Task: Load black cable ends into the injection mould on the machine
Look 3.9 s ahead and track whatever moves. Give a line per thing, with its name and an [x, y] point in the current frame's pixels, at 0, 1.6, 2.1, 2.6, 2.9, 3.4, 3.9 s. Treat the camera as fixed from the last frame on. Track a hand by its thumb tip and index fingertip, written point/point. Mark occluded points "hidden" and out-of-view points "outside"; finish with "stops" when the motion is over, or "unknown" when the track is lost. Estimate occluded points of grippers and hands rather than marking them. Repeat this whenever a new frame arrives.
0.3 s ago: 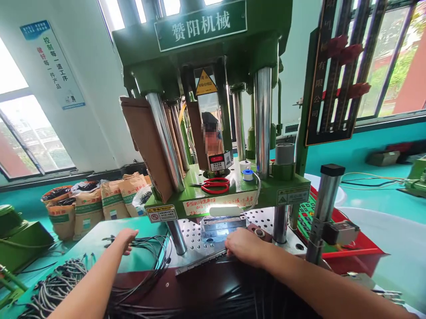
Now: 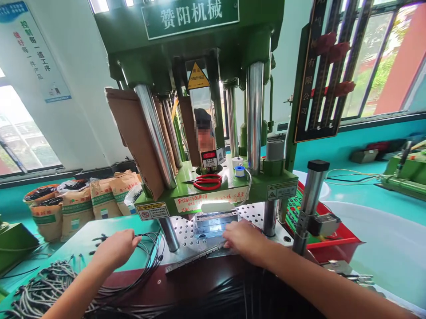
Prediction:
bunch of black cables with metal plugs: hidden [227, 255] [227, 245] [225, 247] [218, 277] stops
left hand: [141, 237]/[133, 246] [238, 260]/[235, 255] [233, 242]/[234, 238] [206, 226]/[208, 222] [206, 228]/[210, 217] [201, 234]/[210, 217] [201, 236]/[209, 217]

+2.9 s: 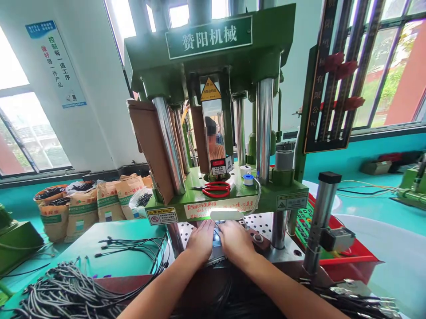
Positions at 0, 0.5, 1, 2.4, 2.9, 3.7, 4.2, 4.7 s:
bunch of black cables with metal plugs: [225, 288] [225, 283] [226, 286] [229, 262] [233, 257] [233, 260] [230, 260] [229, 260]
left hand: [213, 235]/[217, 223] [208, 241]/[217, 224] [207, 243]/[216, 224] [219, 234]/[225, 224] [231, 229]/[231, 223] [231, 230]/[231, 224] [219, 234]/[216, 222] [221, 231]/[220, 222]
right hand: [221, 231]/[220, 233] [219, 228]/[216, 228] [220, 228]/[217, 230] [229, 224]/[226, 223] [239, 227]/[236, 224] [237, 227]/[234, 224] [229, 230]/[226, 222] [226, 225]/[225, 223]

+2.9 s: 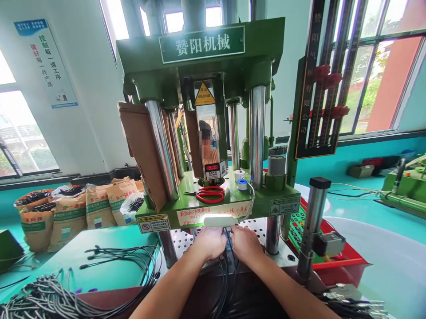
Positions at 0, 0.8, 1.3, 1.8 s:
left hand: [225, 236]/[225, 229] [225, 236]/[226, 231] [213, 241]/[210, 228] [215, 238]/[214, 228]
right hand: [233, 233]/[230, 231] [232, 233]/[228, 230] [223, 237]/[220, 228] [220, 232]/[219, 230]

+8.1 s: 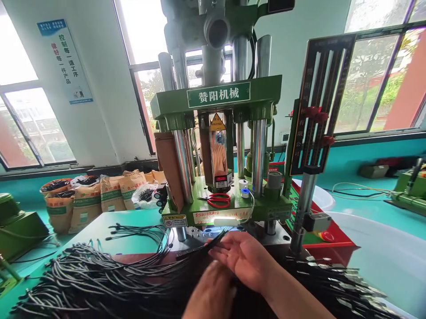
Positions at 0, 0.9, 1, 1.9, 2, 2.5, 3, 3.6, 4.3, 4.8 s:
bunch of black cables with metal plugs: [210, 243] [218, 248] stops
large bundle of black cables: [173, 284] [201, 282] [201, 283] [207, 282] [207, 282] [208, 286] [208, 284] [208, 282] [217, 272] [230, 278]
right hand: [224, 244]/[225, 242] [214, 271]/[209, 272] [213, 273]/[208, 272] [223, 278]/[222, 279] [223, 278]/[221, 276] [226, 287]/[222, 280] [226, 287]/[222, 281] [227, 290]/[225, 278] [248, 269]/[243, 260] [338, 262]/[315, 261]

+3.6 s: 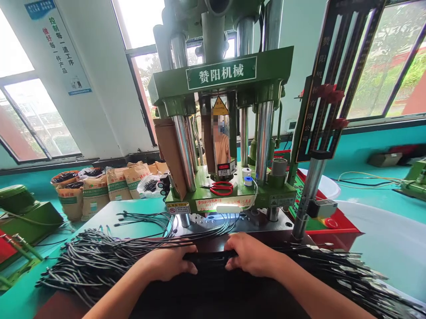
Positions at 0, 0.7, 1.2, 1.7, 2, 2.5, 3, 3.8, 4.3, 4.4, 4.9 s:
long metal connector fixture bar: hidden [209, 231] [209, 231] [209, 231] [209, 231] [209, 231] [209, 231] [210, 231] [294, 243] [294, 240] [305, 242]
large bundle of black cables: [210, 263] [219, 254] [231, 259] [202, 275] stops
bunch of black cables with metal plugs: hidden hidden hidden [285, 276] [280, 267] [278, 266] [268, 272] [262, 265] [269, 268] [275, 273] [280, 280]
left hand: [195, 270]/[198, 255] [203, 254]/[202, 247] [204, 264]/[201, 257] unknown
right hand: [229, 270]/[227, 260] [249, 251]/[244, 244] [339, 245]/[316, 244] [302, 273]/[274, 251] [274, 239]/[270, 239] [269, 241]/[258, 234] [247, 229]/[244, 231] [231, 235]/[231, 232] [297, 254]/[284, 249] [308, 268]/[288, 257] [302, 268]/[284, 255]

